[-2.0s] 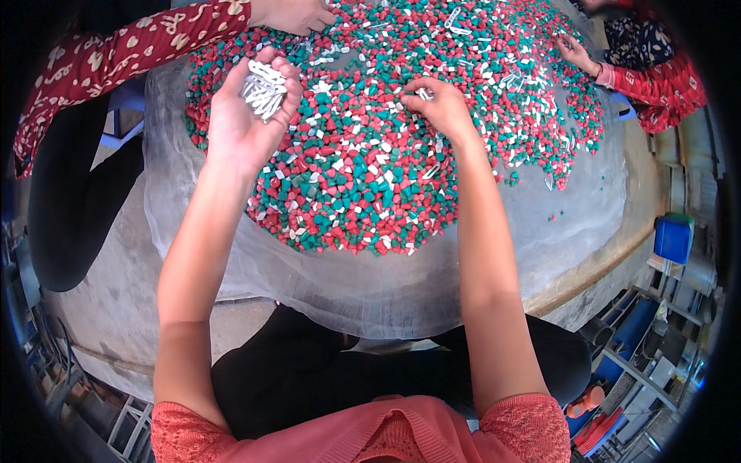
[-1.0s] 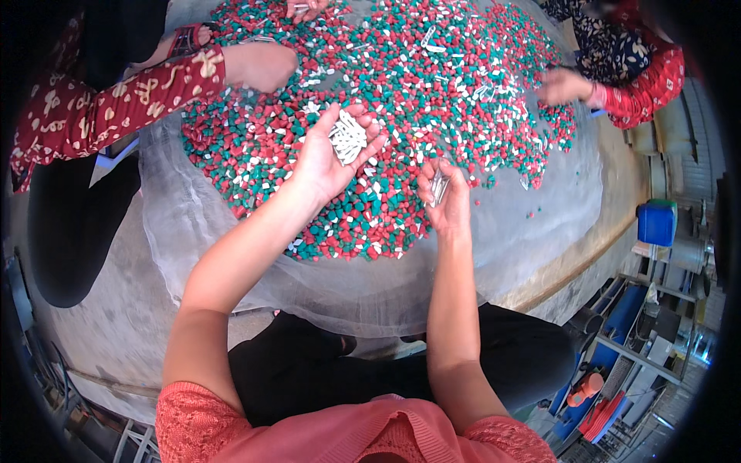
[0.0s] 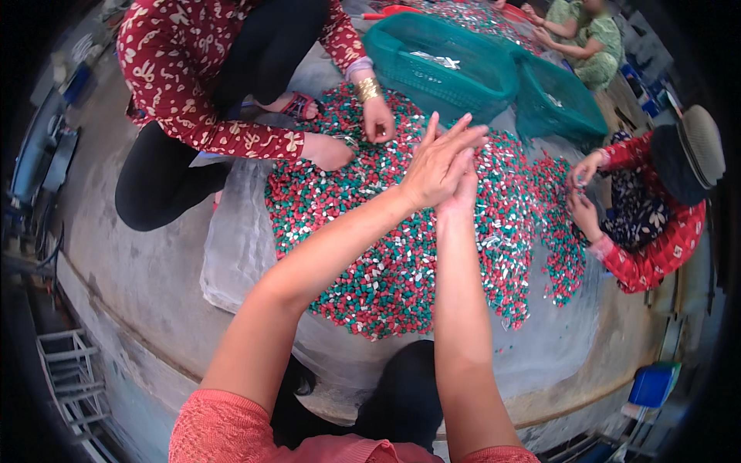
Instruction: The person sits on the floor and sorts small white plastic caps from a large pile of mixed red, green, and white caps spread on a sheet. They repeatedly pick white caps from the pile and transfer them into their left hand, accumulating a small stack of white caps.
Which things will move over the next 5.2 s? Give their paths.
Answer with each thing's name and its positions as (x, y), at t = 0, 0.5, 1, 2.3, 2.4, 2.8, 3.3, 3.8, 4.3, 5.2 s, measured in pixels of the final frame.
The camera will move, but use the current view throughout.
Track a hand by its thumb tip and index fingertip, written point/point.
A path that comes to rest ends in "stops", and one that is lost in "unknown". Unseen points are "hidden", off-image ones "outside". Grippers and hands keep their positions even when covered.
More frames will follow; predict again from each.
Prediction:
handful of silvery white pieces: (430, 229) (451, 225) (463, 67) hidden hidden hidden hidden hidden hidden hidden
left hand: (470, 151)/(484, 136) (455, 208)/(463, 196) (404, 236)/(410, 231) (416, 260)/(437, 253) (419, 254)/(434, 252) (481, 289)/(483, 284) (457, 252)/(460, 241) (464, 244)/(458, 239) (437, 238)/(437, 231) (419, 261)/(414, 255)
right hand: (470, 148)/(447, 132) (464, 219)/(456, 208) (488, 97)/(498, 95) (449, 287)/(449, 271) (480, 295)/(481, 283) (488, 320)/(493, 316) (476, 305)/(482, 301) (506, 307)/(505, 302) (477, 301)/(481, 297) (453, 265)/(454, 258)

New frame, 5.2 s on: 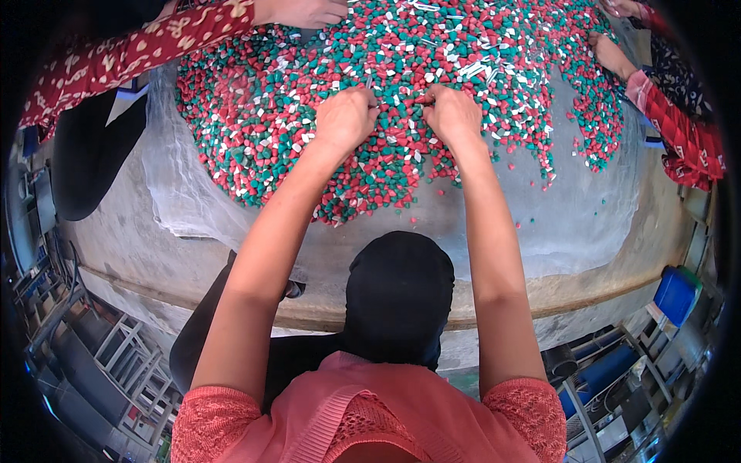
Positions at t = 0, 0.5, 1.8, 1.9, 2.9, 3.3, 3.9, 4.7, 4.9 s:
handful of silvery white pieces: hidden (345, 97) (294, 118) (298, 118) (252, 124) (223, 133) (266, 128) hidden hidden
left hand: (377, 110)/(369, 102) (343, 108)/(345, 109) (282, 91)/(298, 78) (282, 92)/(298, 84) (224, 109)/(240, 105) (201, 119)/(208, 111) (246, 109)/(255, 108) (368, 87)/(359, 79) (366, 92)/(359, 80)
right hand: (433, 107)/(433, 99) (446, 116)/(442, 112) (360, 85)/(375, 83) (360, 83)/(374, 80) (319, 145)/(335, 96) (491, 47)/(492, 39) (365, 148)/(357, 131) (448, 76)/(446, 72) (440, 73)/(444, 65)

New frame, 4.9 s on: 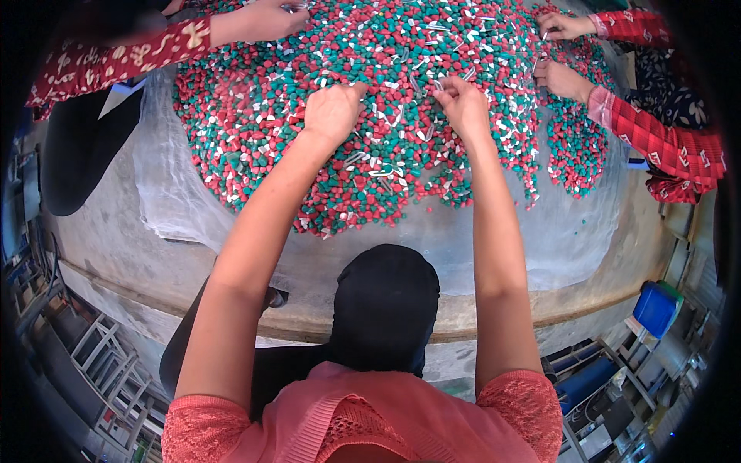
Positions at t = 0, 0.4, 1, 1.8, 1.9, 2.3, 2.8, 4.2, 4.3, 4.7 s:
small bunch of silvery white pieces: hidden hidden hidden hidden hidden (472, 86) (457, 106) (445, 159) (444, 178) (432, 167)
left hand: (363, 107)/(357, 95) (351, 103)/(343, 91) (356, 106)/(351, 98) (402, 99)/(387, 103) (409, 107)/(393, 103) (406, 112)/(395, 107) (331, 111)/(342, 120) (389, 178)/(381, 167) (388, 177)/(379, 168) (369, 152)/(360, 139)
right hand: (436, 93)/(440, 86) (419, 84)/(424, 81) (412, 61)/(406, 51) (423, 66)/(422, 61) (421, 65)/(423, 60) (447, 84)/(453, 80) (459, 88)/(449, 88) (445, 144)/(436, 141) (441, 161)/(432, 158) (412, 168)/(416, 167)

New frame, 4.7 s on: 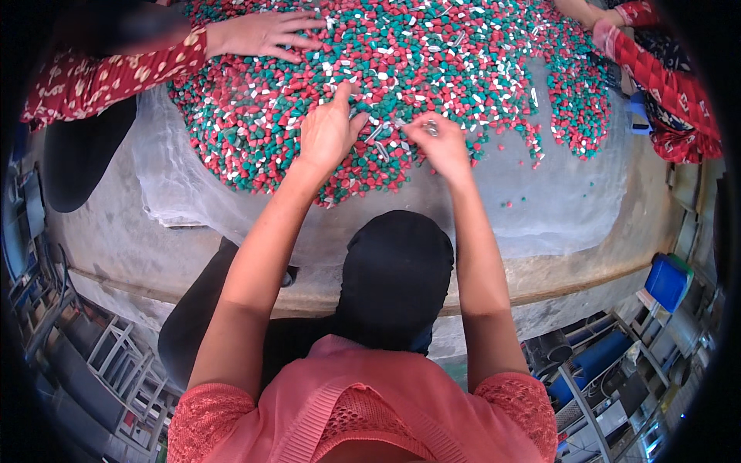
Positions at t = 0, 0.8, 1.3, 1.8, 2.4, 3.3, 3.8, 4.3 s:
handful of silvery white pieces: hidden (323, 118) (373, 60) (418, 18) hidden hidden hidden hidden
small bunch of silvery white pieces: (431, 128) (407, 139) hidden hidden hidden hidden hidden hidden
left hand: (365, 117)/(354, 105) (325, 88)/(336, 87) (360, 83)/(398, 87) outside outside (631, 117)/(647, 126) (638, 87)/(656, 101) outside
right hand: (410, 130)/(414, 129) (392, 146)/(395, 142) (370, 119)/(372, 101) (486, 142)/(486, 125) (435, 161)/(437, 138) (418, 178)/(420, 166) (415, 164)/(416, 154) (483, 200)/(486, 188)

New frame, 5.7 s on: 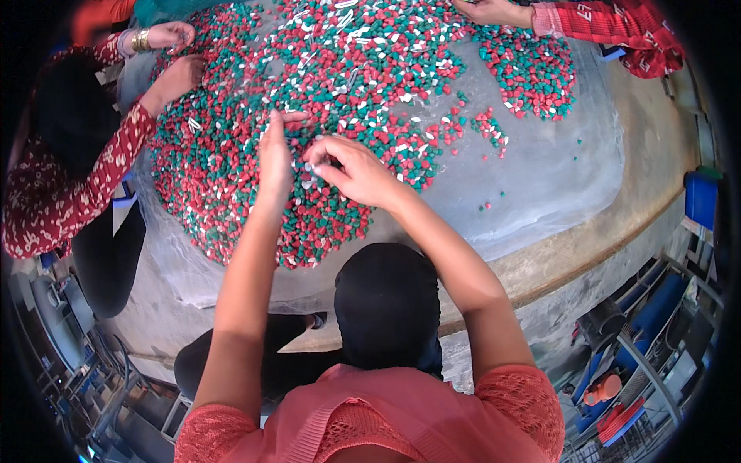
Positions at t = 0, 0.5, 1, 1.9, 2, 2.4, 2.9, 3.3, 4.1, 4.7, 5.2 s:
handful of silvery white pieces: hidden hidden hidden (253, 158) (270, 168) (314, 189) (263, 218) (285, 199) (289, 197) (292, 191) (305, 183)
left hand: (270, 111)/(303, 115) (341, 126)/(342, 119) (347, 73)/(338, 71) (251, 144)/(257, 127) (262, 155)/(275, 137) (288, 158)/(309, 159) (246, 198)/(260, 204) (266, 176)/(283, 182) (267, 174)/(292, 178) (272, 170)/(295, 172) (285, 161)/(303, 152)
right hand: (322, 164)/(319, 157) (389, 113)/(391, 113) (384, 111)/(388, 107) (333, 206)/(332, 198) (324, 199)/(323, 188) (301, 203)/(287, 189) (316, 64)/(310, 59) (356, 126)/(354, 116) (347, 98)/(354, 93) (339, 119)/(351, 107) (334, 110)/(333, 102)

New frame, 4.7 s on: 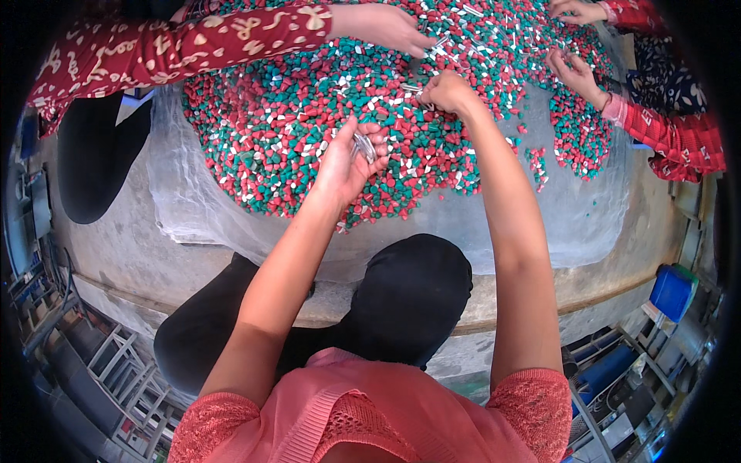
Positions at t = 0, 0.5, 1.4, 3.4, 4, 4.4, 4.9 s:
handful of silvery white pieces: (364, 146) (373, 145) (339, 143) (256, 136) (262, 153) (333, 148) (301, 132)
left hand: (352, 117)/(376, 129) (361, 115)/(386, 115) (320, 115)/(339, 105) (244, 117)/(250, 117) (243, 133)/(246, 130) (323, 121)/(346, 111) (287, 109)/(292, 106)
right hand: (418, 101)/(429, 97) (424, 91)/(424, 84) (376, 111)/(384, 91) (395, 128)/(395, 118) (329, 113)/(328, 111) (342, 149)/(324, 130) (412, 105)/(431, 107)

